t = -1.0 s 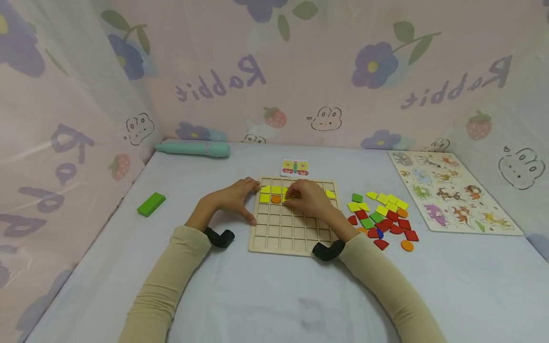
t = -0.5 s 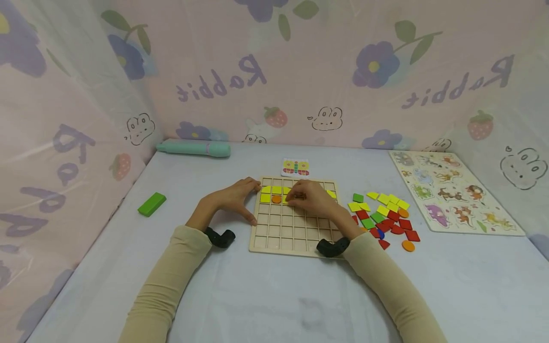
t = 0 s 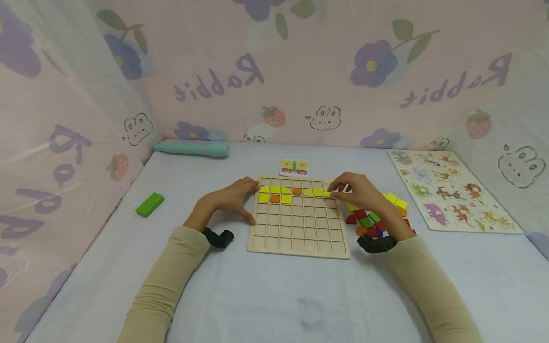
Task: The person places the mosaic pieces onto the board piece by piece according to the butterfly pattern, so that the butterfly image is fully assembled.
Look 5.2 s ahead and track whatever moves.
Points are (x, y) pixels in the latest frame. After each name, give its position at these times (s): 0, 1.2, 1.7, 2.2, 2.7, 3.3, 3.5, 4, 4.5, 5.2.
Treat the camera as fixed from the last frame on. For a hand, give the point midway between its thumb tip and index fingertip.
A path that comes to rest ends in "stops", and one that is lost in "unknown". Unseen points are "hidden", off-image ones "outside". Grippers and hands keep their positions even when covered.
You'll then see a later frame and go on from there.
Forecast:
green square tile: (356, 197) (356, 197) (356, 196) (355, 195) (319, 191) (295, 199) stops
right hand: (333, 194) (381, 193) (359, 197) (356, 195) (321, 191) (298, 203) (298, 204) (316, 199) (369, 195) (385, 198)

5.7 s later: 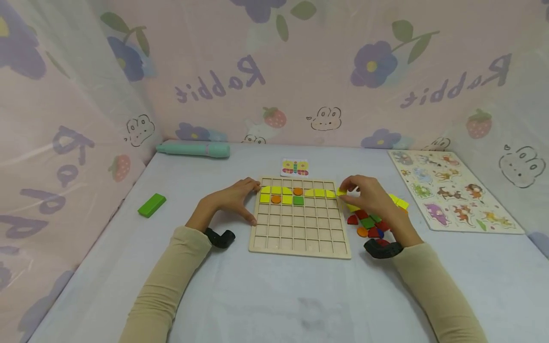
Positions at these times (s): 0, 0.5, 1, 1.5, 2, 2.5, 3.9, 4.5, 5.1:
yellow square tile: (341, 193) (309, 202) stops
orange round tile: (403, 212) (403, 212) (403, 212) (403, 212) (403, 212) (403, 212) (374, 204) (324, 202) (320, 201)
right hand: (344, 195) (312, 204) (311, 204) (313, 205) (358, 199) (396, 205) (375, 206) (325, 203) (324, 205)

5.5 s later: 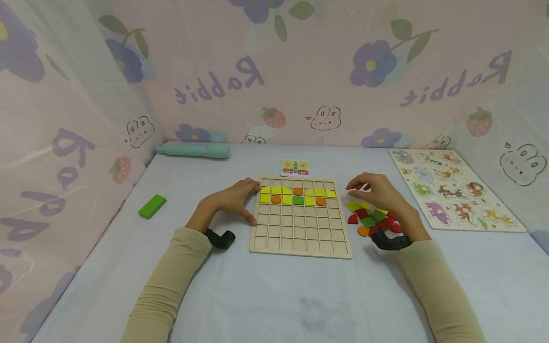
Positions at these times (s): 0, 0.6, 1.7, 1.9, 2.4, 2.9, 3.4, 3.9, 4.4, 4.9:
yellow square tile: (392, 197) (391, 198) (347, 194) (335, 202) stops
yellow quarter-circle tile: (372, 193) (372, 193) (372, 193) (372, 193) (372, 193) (372, 193) (372, 193) (372, 193) (368, 193) (298, 202)
right hand: (352, 192) (391, 194) (351, 196) (339, 203) (335, 204) (345, 195) (376, 193) (372, 193) (368, 194) (298, 203)

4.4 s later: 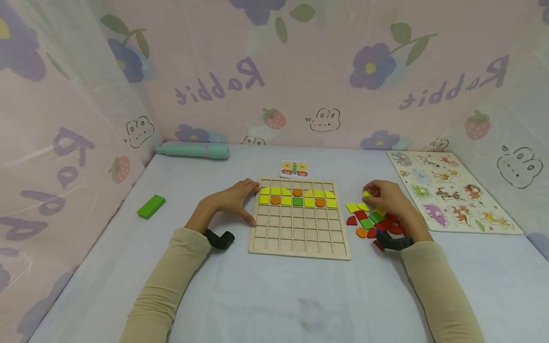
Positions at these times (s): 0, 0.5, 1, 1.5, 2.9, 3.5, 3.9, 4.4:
yellow quarter-circle tile: (367, 194) (297, 203) (266, 208) stops
right hand: (367, 195) (298, 204) (264, 210) (263, 212) (307, 199) (348, 200) (351, 207) (346, 202)

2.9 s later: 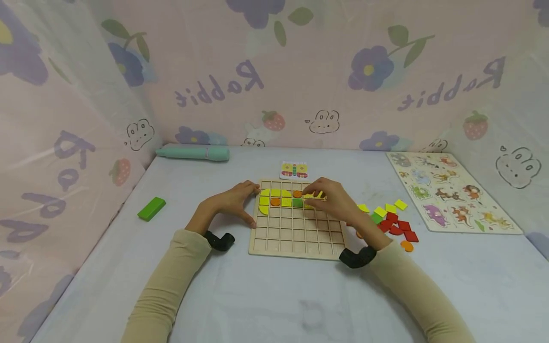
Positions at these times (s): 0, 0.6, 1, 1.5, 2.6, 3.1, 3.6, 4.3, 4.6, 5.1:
yellow square tile: (352, 208) (352, 208) (350, 206) (344, 201) (275, 212) stops
yellow square tile: (380, 212) (380, 212) (380, 212) (380, 212) (380, 212) (380, 212) (380, 212) (380, 212) (380, 212) (365, 203)
right hand: (306, 200) (348, 201) (351, 208) (345, 202) (275, 215) (301, 205) (369, 201) (383, 212) (382, 213) (367, 207)

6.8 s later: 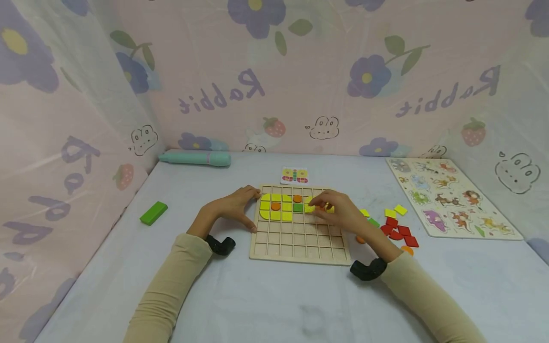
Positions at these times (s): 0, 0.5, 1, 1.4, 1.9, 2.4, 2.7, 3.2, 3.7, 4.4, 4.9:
green square tile: (373, 223) (373, 223) (372, 222) (374, 218) (344, 211) (303, 218) (297, 217) stops
right hand: (314, 211) (367, 216) (376, 224) (377, 220) (349, 215) (306, 220) (301, 221) (301, 221) (327, 211) (383, 207) (398, 215)

